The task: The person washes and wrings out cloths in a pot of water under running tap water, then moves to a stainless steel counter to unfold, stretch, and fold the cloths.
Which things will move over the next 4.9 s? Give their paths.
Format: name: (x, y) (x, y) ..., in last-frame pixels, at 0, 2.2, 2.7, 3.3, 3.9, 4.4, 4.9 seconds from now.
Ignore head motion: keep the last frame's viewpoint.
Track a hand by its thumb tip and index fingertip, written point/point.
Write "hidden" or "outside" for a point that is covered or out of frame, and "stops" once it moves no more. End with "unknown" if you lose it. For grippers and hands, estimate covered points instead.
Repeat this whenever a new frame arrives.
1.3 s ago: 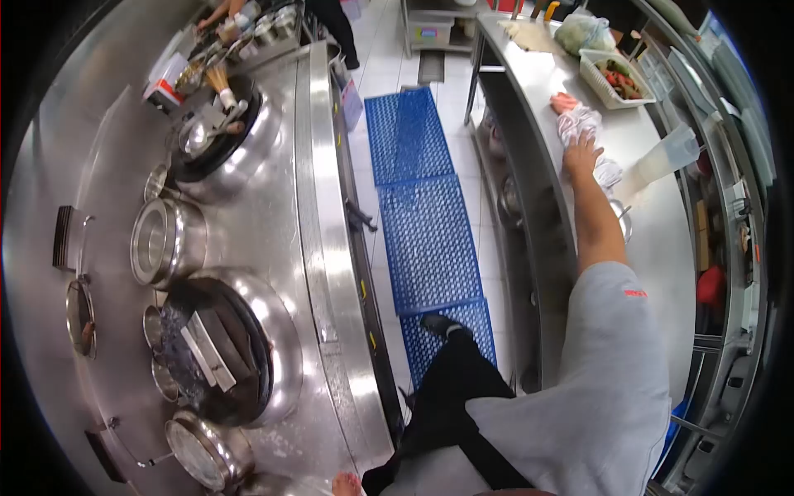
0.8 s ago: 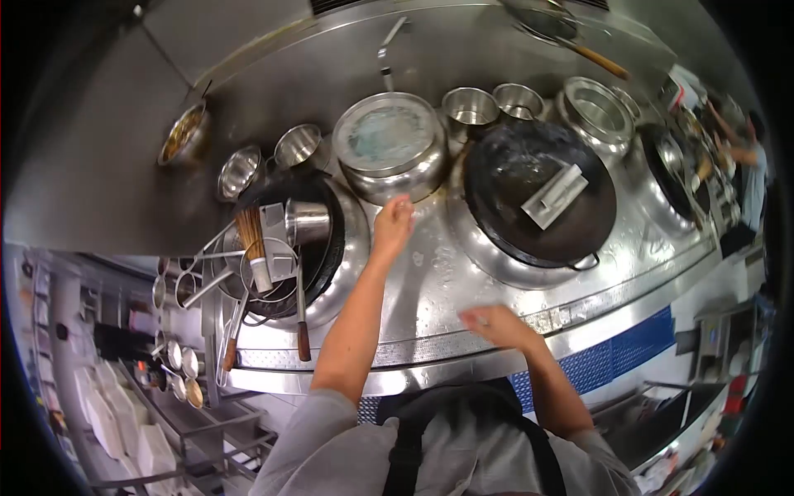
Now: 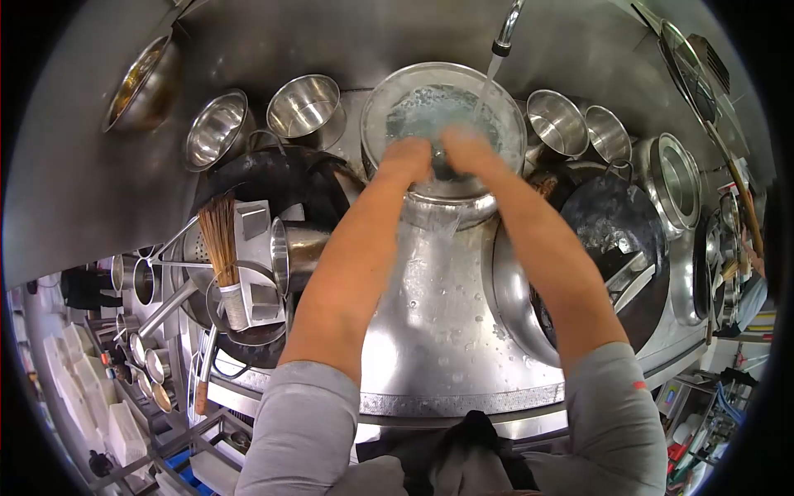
green cloth: (437, 130) (471, 63) (433, 136) (480, 109) (422, 129) (492, 65) (518, 172)

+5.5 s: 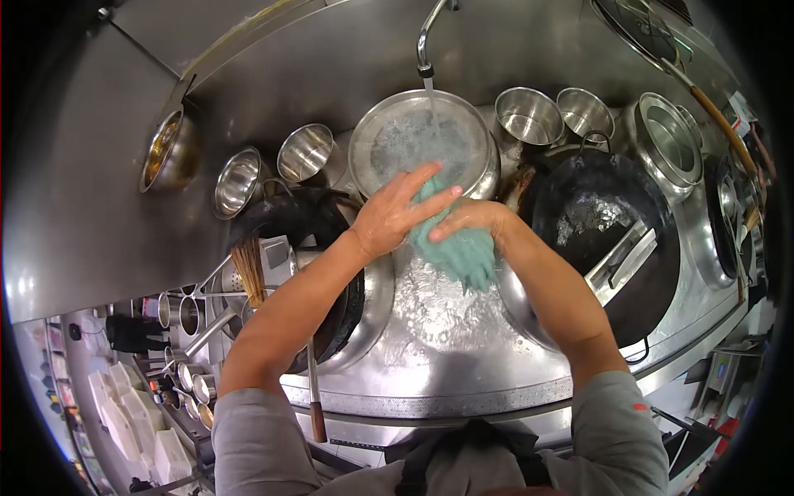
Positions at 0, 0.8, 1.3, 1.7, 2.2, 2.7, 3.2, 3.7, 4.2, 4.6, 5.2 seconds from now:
green cloth: (457, 246) (441, 135) (422, 121) (452, 255) (456, 343) (456, 393) (461, 370) hidden hidden hidden hidden
left hand: (423, 214)/(455, 186) (418, 151)/(427, 106) (423, 134)/(417, 107) (455, 268)/(428, 208) (449, 340)/(453, 327) (444, 405)/(468, 399) (457, 383)/(462, 366) (451, 390)/(451, 378) (497, 381)/(496, 354) (408, 225)/(405, 210) (415, 161)/(413, 162)
right hand: (431, 230)/(418, 222) (436, 127)/(434, 120) (433, 131)/(431, 115) (456, 256)/(452, 224) (455, 346)/(456, 319) (445, 400)/(436, 388) (469, 385)/(469, 362) unknown

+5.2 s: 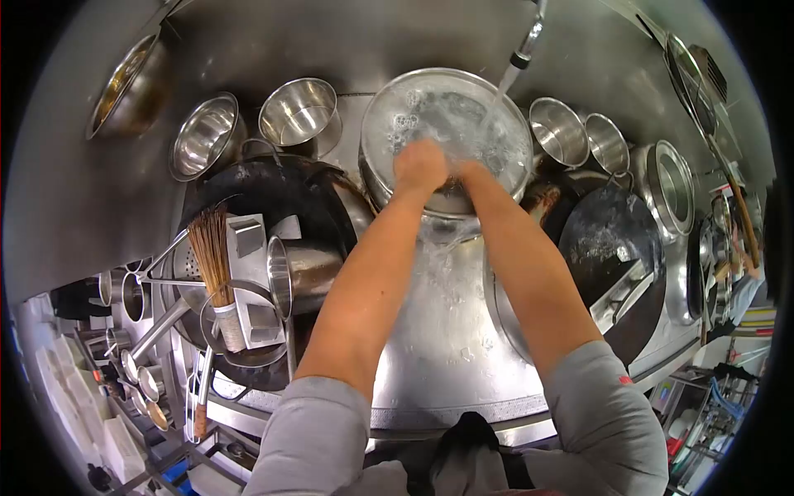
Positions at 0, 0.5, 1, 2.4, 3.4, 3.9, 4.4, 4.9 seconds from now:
beige cloth: hidden (444, 148) hidden (492, 284) (510, 441) hidden hidden hidden
left hand: (442, 152)/(436, 151) (443, 117)/(462, 121) (452, 124)/(463, 131) (447, 318)/(495, 282) (490, 429)/(514, 408) (468, 406)/(468, 397) (465, 424)/(473, 406) (469, 425)/(459, 438)
right hand: (436, 167)/(445, 156) (451, 104)/(451, 120) (445, 122)/(446, 125) (483, 294)/(470, 291) (497, 456)/(505, 455) (483, 413)/(475, 401) (458, 445)/(465, 446) (472, 434)/(478, 416)

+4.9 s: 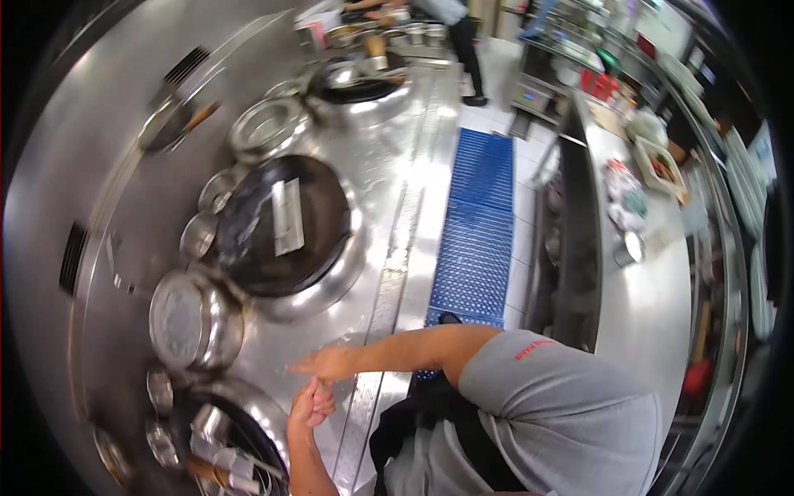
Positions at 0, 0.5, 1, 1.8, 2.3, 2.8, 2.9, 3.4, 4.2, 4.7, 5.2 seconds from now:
beige cloth: hidden (580, 178) hidden hidden hidden hidden hidden hidden hidden hidden (627, 180)
small steel bowl: hidden hidden hidden hidden hidden (167, 325) (169, 333) (164, 371) (285, 414) (393, 481) (658, 430)
left hand: (313, 376)/(319, 388) (320, 361)/(325, 369) (327, 326)/(324, 325) (201, 339)/(202, 335) (195, 328)/(194, 328) (199, 321)/(199, 327) (204, 327)/(197, 328) (271, 388)/(273, 390) (293, 423)/(274, 416) (410, 480)/(408, 493) (655, 419)/(655, 417)
right hand: (326, 376)/(299, 369) (593, 171)/(588, 175) (491, 244)/(499, 246) (193, 320)/(186, 315) (198, 308)/(196, 304) (168, 299)/(165, 291) (169, 303)/(166, 299) (164, 345)/(162, 344) (254, 351)/(256, 347) (313, 374)/(308, 376) (430, 445)/(424, 428)

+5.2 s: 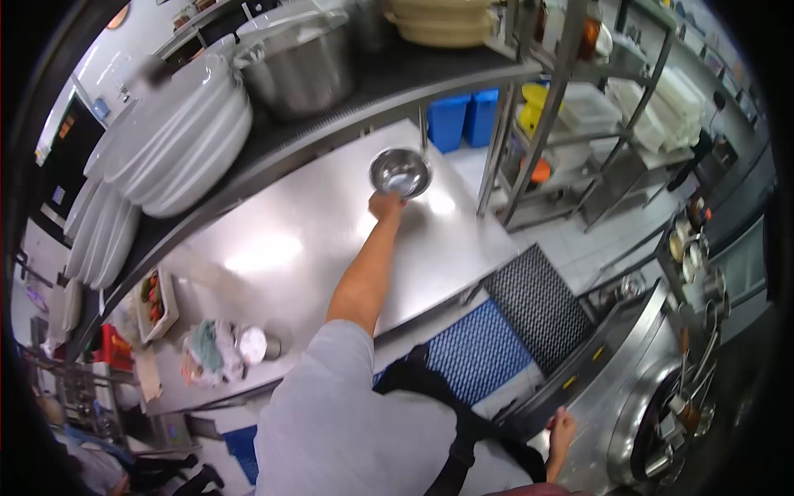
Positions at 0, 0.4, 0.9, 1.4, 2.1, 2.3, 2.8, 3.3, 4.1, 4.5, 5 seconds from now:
small steel bowl: (401, 174) (371, 165) stops
white cloth with pink stains: hidden hidden (206, 373) (206, 373) (206, 373) (209, 370) (170, 403) (210, 448) (199, 462) (181, 451) (171, 433)
left hand: (394, 192)/(391, 190) (391, 215)/(394, 212) (299, 421)/(298, 421) (318, 483)/(321, 483) (198, 407)/(196, 403) (197, 377)/(193, 375) (164, 414)/(160, 408) (182, 466)/(183, 459) (202, 477)/(205, 474) (168, 453)/(173, 448) (159, 431)/(166, 433)
right hand: (563, 409)/(554, 424) (515, 393)/(518, 398) (453, 343)/(457, 336) (252, 419)/(250, 411) (181, 352)/(181, 352) (193, 356)/(188, 353) (164, 399)/(158, 387) (224, 436)/(224, 431) (184, 459)/(185, 455) (199, 362)/(190, 343) (94, 393)/(88, 385)

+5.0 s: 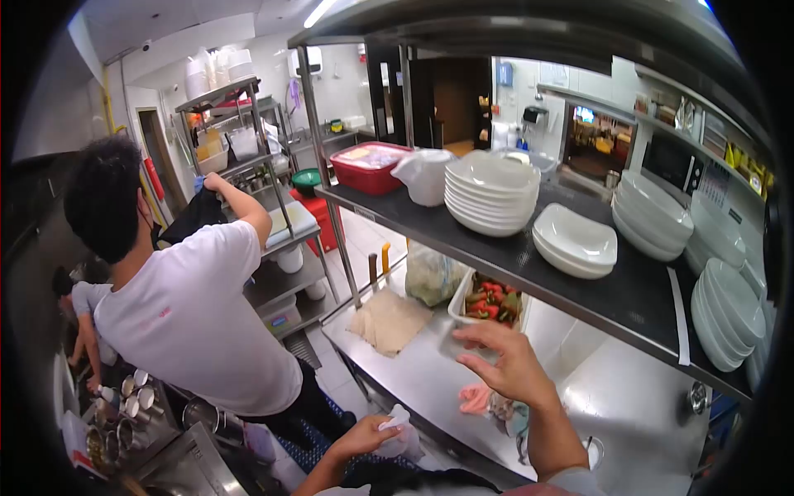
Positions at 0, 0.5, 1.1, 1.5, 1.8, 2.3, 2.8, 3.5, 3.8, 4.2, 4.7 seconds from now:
white cloth with pink stains: (399, 435) (358, 408) (318, 377) (337, 382) (357, 389) (394, 404) (389, 408) (327, 454) (306, 476) (325, 479) (329, 493)
white cloth: (537, 441) (537, 441) (537, 441) (537, 441) (537, 441) (546, 426) (545, 455) (323, 472) outside (306, 493) outside
clear plastic container with red contents: hidden hidden (343, 92) (361, 140) stops
left hand: (400, 429)/(402, 435) (352, 403)/(357, 409) (315, 376)/(320, 381) (326, 384)/(328, 388) (345, 385)/(347, 389) (391, 397)/(390, 401) (377, 403)/(381, 400) (324, 460)/(326, 465) (327, 465)/(336, 470) (342, 476)/(350, 477) outside
right hand: (467, 357)/(467, 334) outside (291, 79)/(307, 75) (339, 147)/(340, 130) (460, 348)/(474, 346) (551, 428)/(557, 422) (559, 473)/(583, 460) (297, 469)/(314, 477) outside outside (305, 495)/outside

